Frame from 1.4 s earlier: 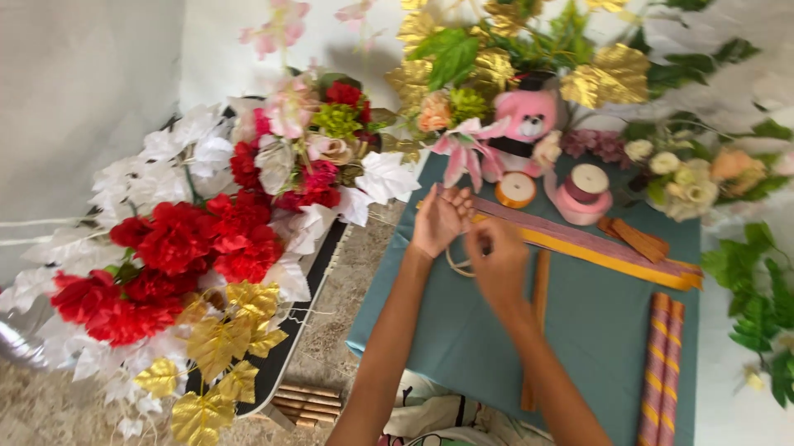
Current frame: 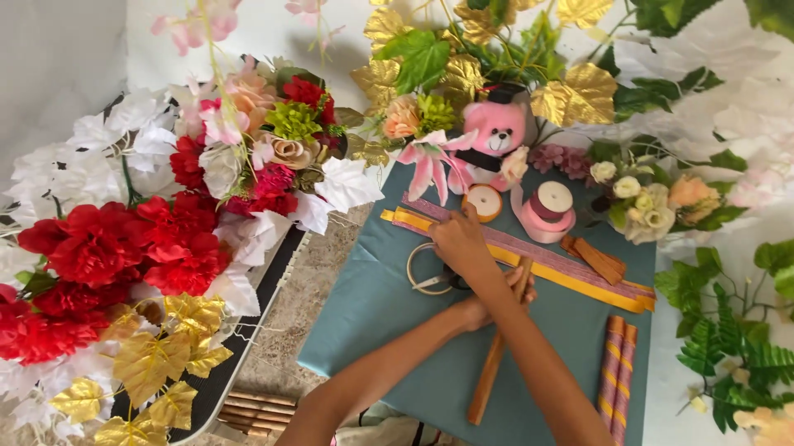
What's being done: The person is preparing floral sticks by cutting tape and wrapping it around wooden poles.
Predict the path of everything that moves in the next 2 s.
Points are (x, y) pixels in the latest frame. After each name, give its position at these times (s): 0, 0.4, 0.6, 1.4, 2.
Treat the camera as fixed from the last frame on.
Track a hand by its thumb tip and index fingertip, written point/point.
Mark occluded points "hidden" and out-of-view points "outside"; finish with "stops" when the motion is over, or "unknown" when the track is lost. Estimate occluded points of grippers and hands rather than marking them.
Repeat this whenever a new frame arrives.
bare wooden stick: (499, 341) (500, 339) (494, 335) (498, 331) (482, 323)
yellow ribbon strip: (515, 259) (515, 259) (515, 259) (523, 260) (514, 421)
left hand: (518, 269)/(531, 286) (520, 268)/(530, 286) (512, 261)/(523, 277) (518, 263)/(525, 277) (485, 247)/(496, 264)
right hand: (435, 244)/(441, 238) (393, 226)/(400, 221) (400, 220)/(408, 214) (429, 206)/(431, 201) (689, 327)/(680, 327)

